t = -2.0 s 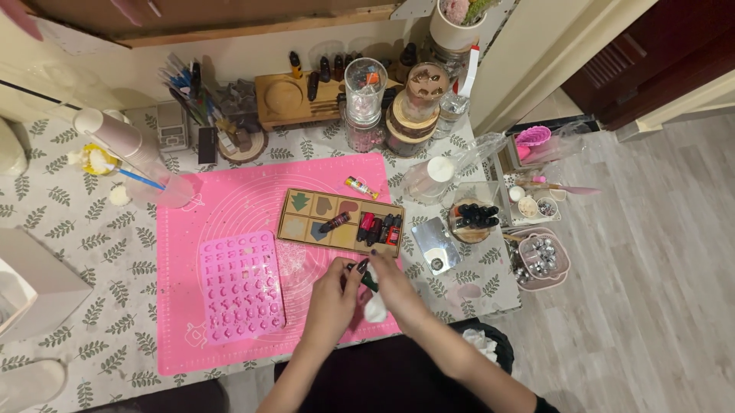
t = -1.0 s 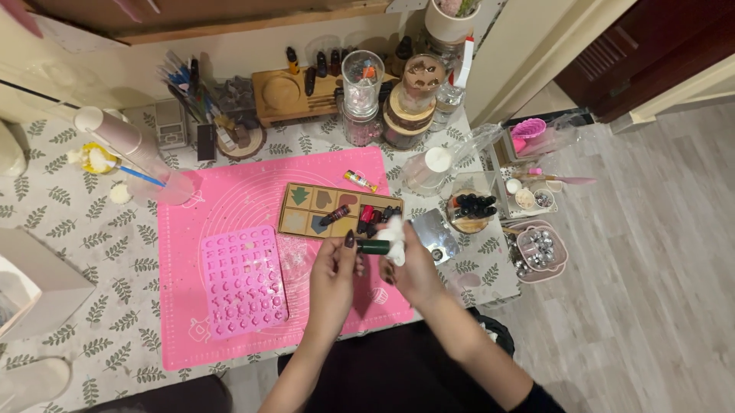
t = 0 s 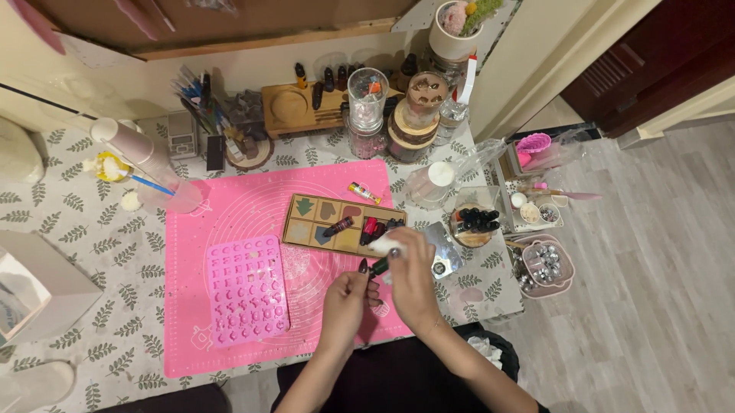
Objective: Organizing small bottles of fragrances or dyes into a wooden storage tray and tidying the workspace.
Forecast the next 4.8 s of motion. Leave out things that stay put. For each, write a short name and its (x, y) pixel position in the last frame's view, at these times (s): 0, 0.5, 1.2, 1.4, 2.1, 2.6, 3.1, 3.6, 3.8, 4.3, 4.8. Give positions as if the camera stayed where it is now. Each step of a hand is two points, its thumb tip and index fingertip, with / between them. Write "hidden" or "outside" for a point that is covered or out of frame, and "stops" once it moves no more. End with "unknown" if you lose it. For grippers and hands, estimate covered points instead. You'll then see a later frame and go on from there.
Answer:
white tissue: (385, 243) (390, 301) (375, 290) (381, 282) (391, 258) (398, 243) (406, 255) (380, 242) (381, 242) (390, 235) (400, 219)
green dye bottle: (378, 267) (380, 278) (365, 273) (367, 273) (339, 220) (342, 222) stops
dark purple dye bottle: (390, 229) (390, 229) (390, 229) (390, 229) (390, 229) (389, 227) (383, 241) (379, 255) (389, 256) (386, 248) (383, 231)
left hand: (363, 272)/(371, 281) (373, 279)/(370, 280) (351, 273)/(360, 281) (351, 269)/(359, 280) (331, 236)/(329, 226) (336, 248)/(317, 225) (384, 258)/(377, 239) (382, 264)/(375, 253) (385, 265)/(376, 254) (375, 257)/(371, 239) (371, 249)/(363, 225)
right hand: (401, 248)/(397, 237) (390, 254)/(394, 284) (383, 251)/(378, 255) (380, 245)/(377, 262) (383, 259)/(391, 252) (393, 242)/(396, 216) (389, 246)/(390, 239) (389, 239)/(380, 231) (389, 234)/(386, 239) (394, 232)/(385, 234) (399, 216)/(382, 213)

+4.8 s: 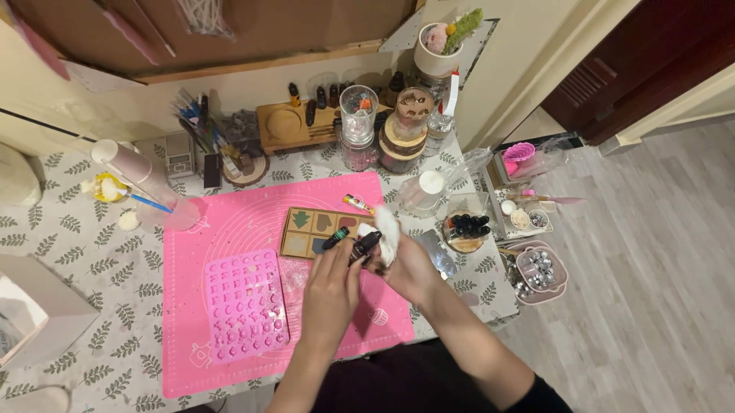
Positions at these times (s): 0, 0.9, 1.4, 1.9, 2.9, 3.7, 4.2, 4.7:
white tissue: (386, 233) (367, 240) (349, 267) (360, 258) (370, 292) (379, 277) (386, 242) (391, 271)
dark purple dye bottle: (365, 244) (361, 255) (351, 238) (363, 231) (355, 281) (325, 245) (318, 237) (322, 237)
bright red dye bottle: (386, 242) (386, 242) (386, 242) (386, 242) (386, 242) (386, 242) (384, 236) (362, 245)
left hand: (357, 263)/(348, 240) (352, 269)/(345, 248) (342, 266)/(356, 276) (301, 262)/(317, 262) (353, 284)/(341, 266) (312, 249)/(308, 236) (309, 249)/(296, 229) (347, 277)/(344, 258)
right hand: (384, 230)/(368, 228) (368, 233)/(361, 246) (354, 251)/(328, 241) (359, 246)/(356, 238) (371, 264)/(357, 266) (388, 264)/(385, 256) (376, 246)/(392, 235) (387, 249)/(377, 244)

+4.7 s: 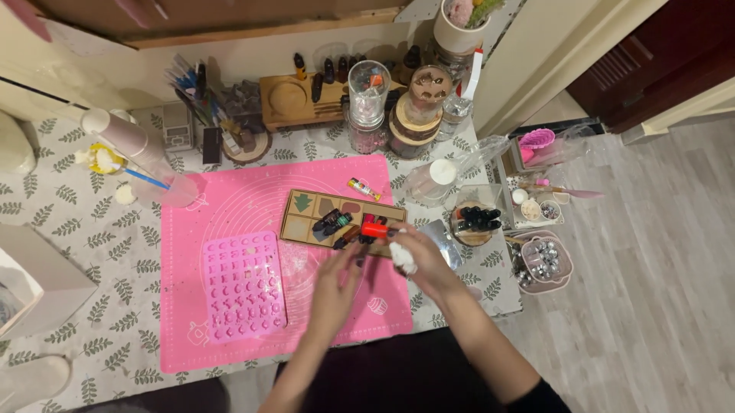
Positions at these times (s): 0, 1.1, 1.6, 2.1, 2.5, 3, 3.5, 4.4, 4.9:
white tissue: (402, 257) (382, 233) (381, 246) (378, 240) (385, 247) (365, 270) (389, 248) (395, 250) (391, 244)
bright red dye bottle: (376, 231) hidden (386, 258) (402, 244) (386, 235) (356, 268) (324, 234) (333, 230) (333, 230)
maroon dye bottle: (380, 221) (380, 221) (380, 221) (380, 221) (380, 221) (380, 221) (380, 221) (375, 263) (371, 246)
left hand: (356, 260)/(354, 241) (382, 270)/(371, 265) (372, 269)/(366, 255) (386, 264)/(399, 280) (366, 262)/(382, 274) (362, 285)/(341, 248) (311, 242)/(311, 234) (359, 261)/(355, 240) (352, 250)/(351, 250)
right hand: (399, 235)/(389, 229) (371, 240)/(361, 225) (394, 223)/(368, 214) (395, 224)/(366, 213) (380, 248)/(360, 235) (363, 272)/(359, 280) (387, 249)/(384, 241) (384, 253)/(378, 261) (414, 217)/(371, 223)

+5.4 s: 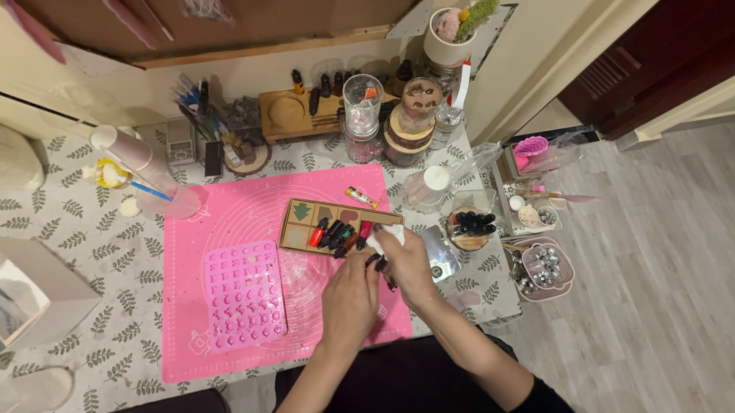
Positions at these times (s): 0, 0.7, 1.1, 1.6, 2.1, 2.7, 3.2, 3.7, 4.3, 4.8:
white tissue: (388, 236) (382, 233) (386, 278) (391, 270) (388, 259) (381, 255) (391, 253) (368, 256) (377, 300) (383, 259)
maroon dye bottle: (377, 262) (370, 246) (365, 268) (370, 270) (308, 224) (317, 231) stops
pink dye bottle: (364, 232) (364, 232) (364, 232) (364, 232) (364, 232) (380, 229) (381, 242) (364, 240) (359, 280) (367, 263)
brown dye bottle: (347, 244) (347, 244) (347, 244) (347, 244) (347, 244) (347, 244) (347, 244) (358, 258) (378, 256) hidden
left hand: (372, 266)/(366, 259) (360, 255)/(356, 251) (358, 271)/(352, 258) (356, 270)/(369, 283) (299, 239)/(297, 237) (294, 255)/(303, 255) (329, 282)/(347, 288) (348, 279)/(346, 276) (363, 286)/(368, 275) (346, 268)/(360, 272)
right hand: (378, 232)/(374, 238) (390, 222)/(370, 219) (372, 250)/(365, 273) (394, 253)/(377, 259) (382, 246)/(385, 247) (378, 235)/(379, 246) (382, 251)/(392, 244) (364, 248)/(369, 245) (373, 281)/(368, 276) (393, 252)/(372, 242)

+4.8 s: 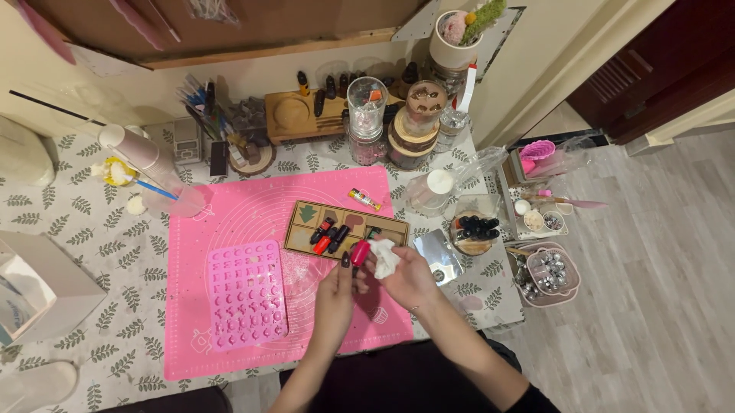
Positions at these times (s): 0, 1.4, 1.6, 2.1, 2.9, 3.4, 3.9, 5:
white tissue: (384, 257) (362, 256) (374, 254) (399, 250) (396, 243) (397, 248) (384, 280) (377, 261)
pink dye bottle: (359, 255) (342, 268) (357, 265) (390, 259) (393, 257) (359, 245) (375, 265) (368, 273)
left hand: (347, 265)/(362, 269) (335, 248)/(332, 238) (352, 250)/(345, 233) (378, 249)/(373, 233) (377, 243)/(372, 224) (336, 239)/(341, 228) (361, 248)/(360, 229) (354, 262)/(348, 242)
right hand: (394, 250)/(374, 240) (357, 252)/(346, 247) (369, 249)/(361, 240) (395, 240)/(385, 236) (392, 238)/(387, 232) (388, 244)/(384, 235) (374, 249)/(367, 263) (374, 241)/(376, 268)

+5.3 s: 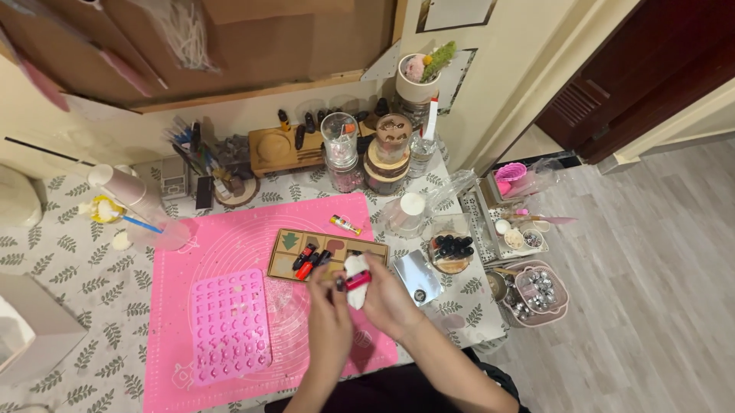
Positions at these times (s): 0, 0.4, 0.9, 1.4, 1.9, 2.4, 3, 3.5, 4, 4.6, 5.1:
white tissue: (356, 280) (394, 283) (429, 286) (412, 304) (381, 297) hidden hidden hidden hidden hidden hidden
pink dye bottle: (356, 281) (345, 294) (366, 269) (366, 260) stops
clear glass jar: (340, 138) (340, 138) (340, 138) (340, 138) (340, 138) (340, 138) (338, 134) (492, 286) (512, 268) (463, 295) (528, 348)
pink jar with metal lid: (345, 173) (345, 173) (345, 173) (345, 173) (345, 173) (345, 173) (345, 173) (342, 165) (344, 172) (302, 222) (300, 274)
left hand: (334, 288)/(324, 268) (328, 297)/(320, 288) (355, 275)/(344, 264) (349, 266)/(336, 250) (270, 283)/(292, 288) (279, 265)/(283, 247) (290, 242)/(271, 220) (352, 184)/(326, 149) (356, 187)/(327, 159) (279, 205)/(297, 202) (315, 281)/(270, 253)
right hand: (366, 259)/(347, 261) (341, 276)/(347, 278) (421, 282)/(422, 283) (410, 305)/(404, 305) (376, 277)/(374, 281) (337, 176)/(361, 141) (329, 147)/(357, 109) (482, 301)/(510, 258) (509, 284)/(533, 247) (458, 316)/(473, 264) (519, 363)/(554, 335)

